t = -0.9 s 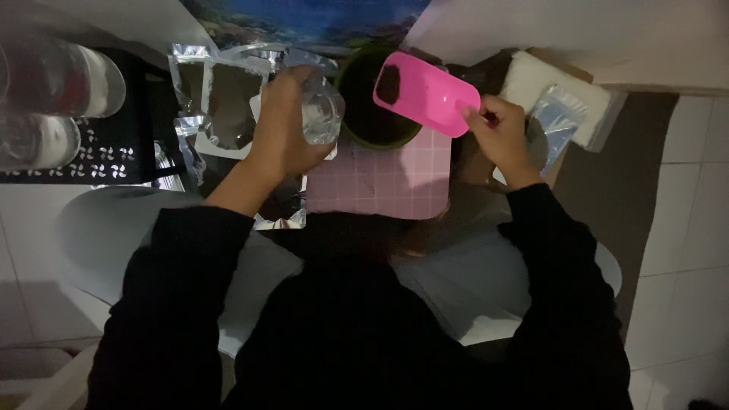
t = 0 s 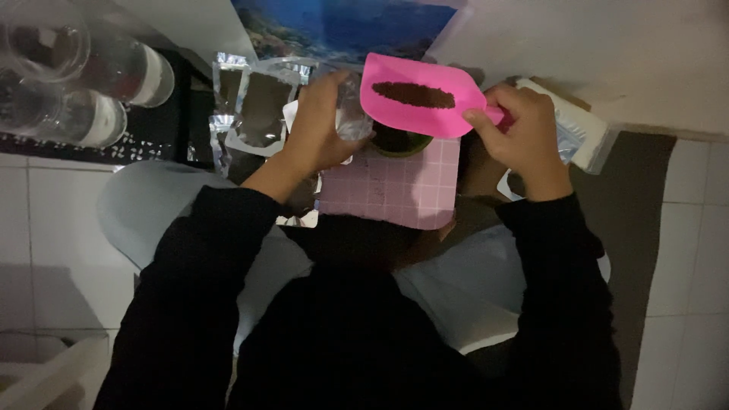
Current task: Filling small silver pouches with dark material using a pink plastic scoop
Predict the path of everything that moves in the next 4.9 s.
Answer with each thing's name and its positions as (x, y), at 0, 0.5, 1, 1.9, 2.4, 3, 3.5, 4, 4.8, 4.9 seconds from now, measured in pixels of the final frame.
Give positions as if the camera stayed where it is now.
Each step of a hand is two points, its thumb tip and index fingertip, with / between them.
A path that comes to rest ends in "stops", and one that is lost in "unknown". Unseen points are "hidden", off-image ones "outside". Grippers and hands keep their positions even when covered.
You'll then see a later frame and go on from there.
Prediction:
pink plastic scoop: (424, 97) (410, 98) (409, 99) (406, 102) (407, 102) (416, 114) (403, 118) (426, 110) (454, 78) (451, 76)
small silver and clear pouch: (351, 109) (347, 104) (346, 105) (348, 107) (348, 108) (327, 98) (328, 93) (330, 94) (344, 101) (347, 101)
left hand: (372, 132)/(350, 73) (375, 128)/(351, 67) (375, 126)/(361, 75) (369, 129)/(347, 75) (366, 126)/(346, 75) (356, 114)/(312, 60) (355, 110)/(313, 55) (355, 112)/(317, 56) (355, 122)/(340, 74) (363, 109)/(362, 100)
right hand: (464, 111)/(486, 118) (445, 108)/(474, 118) (444, 111)/(477, 120) (437, 118)/(475, 129) (430, 131)/(472, 125) (430, 122)/(465, 132) (422, 122)/(453, 131) (460, 121)/(470, 136) (492, 95)/(516, 118) (491, 92)/(519, 114)

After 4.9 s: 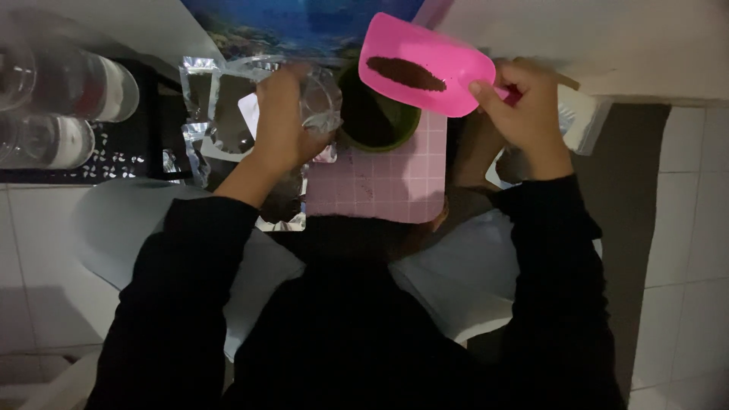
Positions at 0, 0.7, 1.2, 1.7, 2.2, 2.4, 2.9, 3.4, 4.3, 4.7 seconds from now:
pink plastic scoop: (428, 67) (386, 92) (387, 94) (387, 94) (383, 100) (381, 100) (379, 100) (417, 71) (381, 114) (393, 113)
small silver and clear pouch: (320, 102) (316, 105) (317, 106) (318, 107) (319, 109) (318, 109) (319, 110) (311, 98) (304, 97) (303, 98)
left hand: (338, 109)/(336, 100) (341, 123)/(315, 67) (345, 117)/(335, 83) (341, 126)/(318, 65) (345, 126)/(324, 73) (350, 125)/(330, 80) (338, 127)/(318, 79) (341, 117)/(291, 62) (331, 115)/(285, 62) (329, 112)/(284, 59)
right hand: (472, 82)/(502, 103) (431, 100)/(455, 101) (433, 97)/(460, 109) (434, 102)/(462, 111) (428, 108)/(452, 111) (422, 114)/(445, 110) (421, 122)/(445, 116) (459, 91)/(481, 106) (401, 120)/(432, 127) (425, 118)/(451, 126)

